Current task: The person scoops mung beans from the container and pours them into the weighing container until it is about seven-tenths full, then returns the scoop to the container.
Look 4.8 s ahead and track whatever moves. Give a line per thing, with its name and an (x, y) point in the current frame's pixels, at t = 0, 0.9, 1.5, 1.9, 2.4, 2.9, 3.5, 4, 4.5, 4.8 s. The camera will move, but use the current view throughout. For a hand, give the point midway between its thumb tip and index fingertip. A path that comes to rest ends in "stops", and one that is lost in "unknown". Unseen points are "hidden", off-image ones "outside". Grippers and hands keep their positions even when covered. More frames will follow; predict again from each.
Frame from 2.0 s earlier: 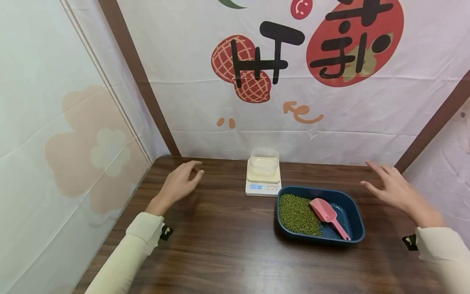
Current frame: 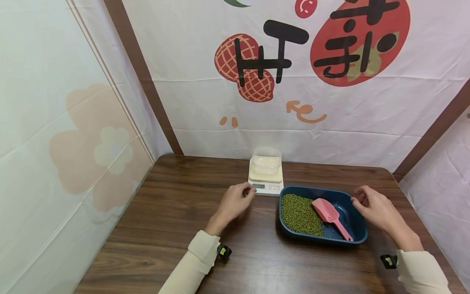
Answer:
dark blue tray of mung beans: (323, 216) (323, 216) (323, 216) (323, 215) (322, 215) (317, 218) (309, 221) (300, 224) (291, 224) (286, 223)
left hand: (245, 190) (264, 197) (270, 202) (269, 204) (269, 207) (263, 210) (254, 214) (246, 215) (238, 216) (234, 215)
right hand: (342, 197) (343, 201) (343, 201) (343, 201) (342, 201) (337, 203) (328, 206) (321, 207) (313, 207) (308, 206)

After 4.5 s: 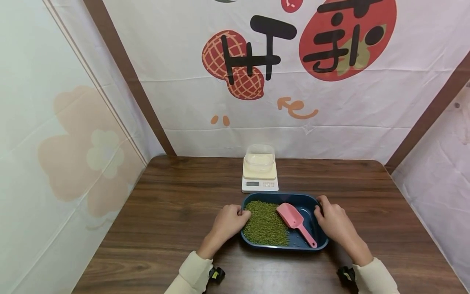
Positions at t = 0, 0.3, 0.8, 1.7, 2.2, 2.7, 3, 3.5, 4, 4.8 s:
dark blue tray of mung beans: (285, 221) (280, 221) (273, 222) stops
pink plastic scoop: (293, 219) (293, 219) (293, 219) (282, 220) (279, 220) (279, 215) (280, 214) (290, 214) (290, 217) (277, 216)
left hand: (231, 215) (227, 215) (222, 216) (224, 209) (224, 210) stops

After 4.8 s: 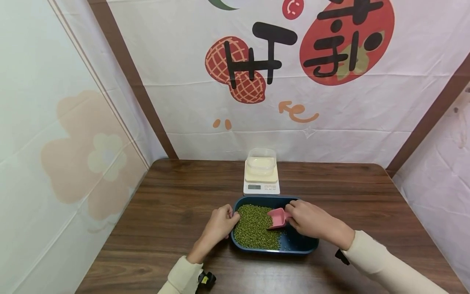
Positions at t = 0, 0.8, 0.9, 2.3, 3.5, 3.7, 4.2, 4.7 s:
pink plastic scoop: (279, 218) (271, 217) (270, 217) (261, 217) stops
right hand: (277, 218) (269, 217) (268, 217) (258, 219) (252, 219) (252, 219) (254, 220) (257, 220)

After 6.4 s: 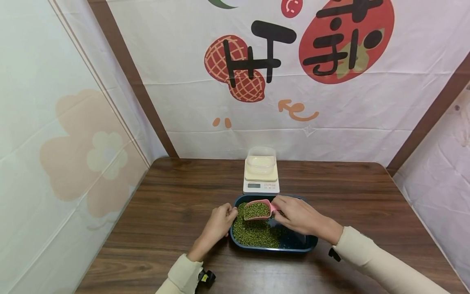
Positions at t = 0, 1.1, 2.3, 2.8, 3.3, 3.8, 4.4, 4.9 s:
pink plastic scoop: (261, 210) (262, 195) (260, 180) (261, 174) (264, 168) (268, 162) (270, 158) (273, 156)
right hand: (265, 211) (265, 198) (263, 184) (265, 178) (267, 173) (271, 167) (273, 164) (274, 161)

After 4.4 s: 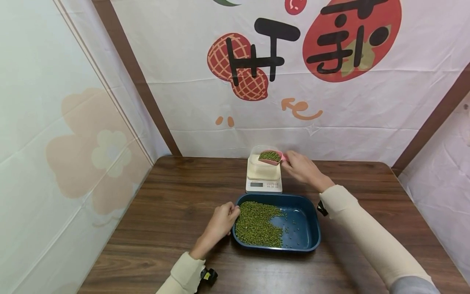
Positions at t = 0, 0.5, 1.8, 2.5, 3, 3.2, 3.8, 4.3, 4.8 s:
pink plastic scoop: (273, 158) (276, 156) (276, 155) (278, 156) (279, 155) (279, 155) (281, 154) stops
right hand: (276, 163) (277, 161) (277, 160) (279, 159) (279, 158) (279, 158) (281, 157) stops

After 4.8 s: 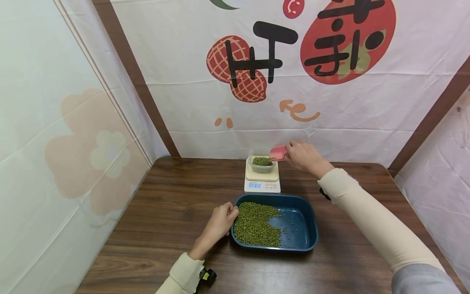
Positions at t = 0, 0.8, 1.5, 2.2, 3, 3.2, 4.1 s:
pink plastic scoop: (280, 153) (279, 154) (279, 161) (278, 172) (278, 189) (279, 193) (293, 211)
right hand: (279, 154) (278, 156) (280, 163) (281, 175) (282, 190) (283, 194) (295, 210)

